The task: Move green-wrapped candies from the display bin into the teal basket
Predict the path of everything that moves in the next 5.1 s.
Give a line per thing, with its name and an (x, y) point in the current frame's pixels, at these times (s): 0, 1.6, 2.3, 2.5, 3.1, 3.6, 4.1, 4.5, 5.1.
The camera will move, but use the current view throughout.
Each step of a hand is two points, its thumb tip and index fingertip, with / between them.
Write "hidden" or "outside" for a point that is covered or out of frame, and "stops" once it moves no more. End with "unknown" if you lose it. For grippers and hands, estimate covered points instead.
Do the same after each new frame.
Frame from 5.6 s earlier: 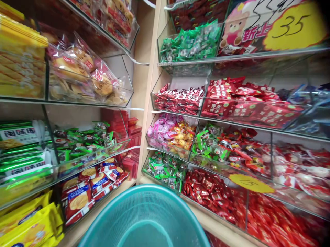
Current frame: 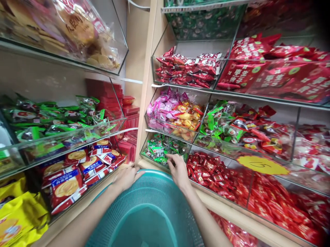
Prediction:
green-wrapped candy: hidden (153, 181) (154, 175) (152, 189) (143, 207) stops
left hand: (143, 171)/(139, 174) (151, 179)/(147, 189) (149, 176)/(152, 175) (142, 169)/(148, 165) (143, 173)/(146, 169) (143, 174)/(147, 169) (136, 176)/(140, 168) (137, 176)/(139, 168) (144, 171)/(141, 170)
right hand: (169, 161)/(165, 156) (158, 172)/(157, 176) (161, 170)/(160, 172) (154, 180)/(155, 184) (147, 195)/(146, 198) (156, 168)/(152, 167) (159, 157)/(155, 146) (163, 157)/(160, 146) (148, 203)/(143, 189)

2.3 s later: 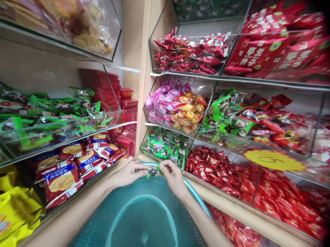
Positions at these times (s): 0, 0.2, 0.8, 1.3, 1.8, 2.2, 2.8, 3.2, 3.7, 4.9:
green-wrapped candy: (153, 171) (150, 185) (142, 202) (138, 204) stops
green-wrapped candy: hidden hidden hidden hidden hidden hidden (145, 194) (138, 191) (137, 196) (137, 196)
left hand: (148, 171)/(152, 170) (141, 164)/(147, 160) (143, 168)/(146, 164) (143, 169)/(146, 164) (136, 171)/(139, 164) (136, 171)/(139, 163) (143, 166)/(140, 165) stops
right hand: (160, 166)/(160, 168) (153, 176)/(154, 180) (147, 190)/(146, 193) (155, 163)/(151, 162) (159, 152)/(155, 140) (164, 152)/(160, 140) (147, 198)/(143, 184) (141, 190)/(143, 181) (145, 177)/(148, 175) (163, 163)/(160, 154)

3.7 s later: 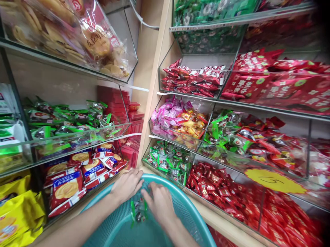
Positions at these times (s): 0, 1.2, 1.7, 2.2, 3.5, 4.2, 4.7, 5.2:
green-wrapped candy: hidden hidden (151, 209) hidden (149, 219) stops
right hand: (146, 189)/(149, 188) (166, 176)/(163, 166) (150, 212)/(146, 199) (155, 207)/(150, 201) (181, 179)/(183, 184) (153, 199)/(156, 196) (153, 202)/(151, 200) (171, 176)/(171, 169)

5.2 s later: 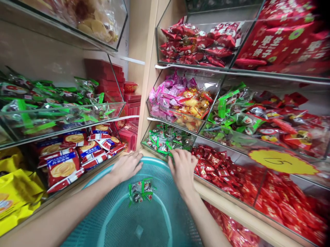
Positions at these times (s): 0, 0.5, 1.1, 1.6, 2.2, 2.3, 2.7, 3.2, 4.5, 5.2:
green-wrapped candy: hidden hidden (175, 158) (142, 179) (138, 183) stops
left hand: (143, 162)/(142, 159) (144, 162)/(143, 160) (144, 162)/(143, 161) (143, 160)/(142, 161) (143, 161)/(142, 159) (144, 161)/(142, 160) (144, 161)/(142, 159) (144, 161)/(143, 159) (137, 153)/(141, 157) (138, 154)/(141, 159)
right hand: (170, 158)/(169, 152) (181, 162)/(177, 155) (174, 160)/(171, 151) (140, 181)/(141, 174) (157, 162)/(157, 158) (162, 159)/(163, 155) (164, 157)/(168, 147) (165, 158)/(166, 143) (125, 196)/(124, 188) (165, 156)/(166, 150)

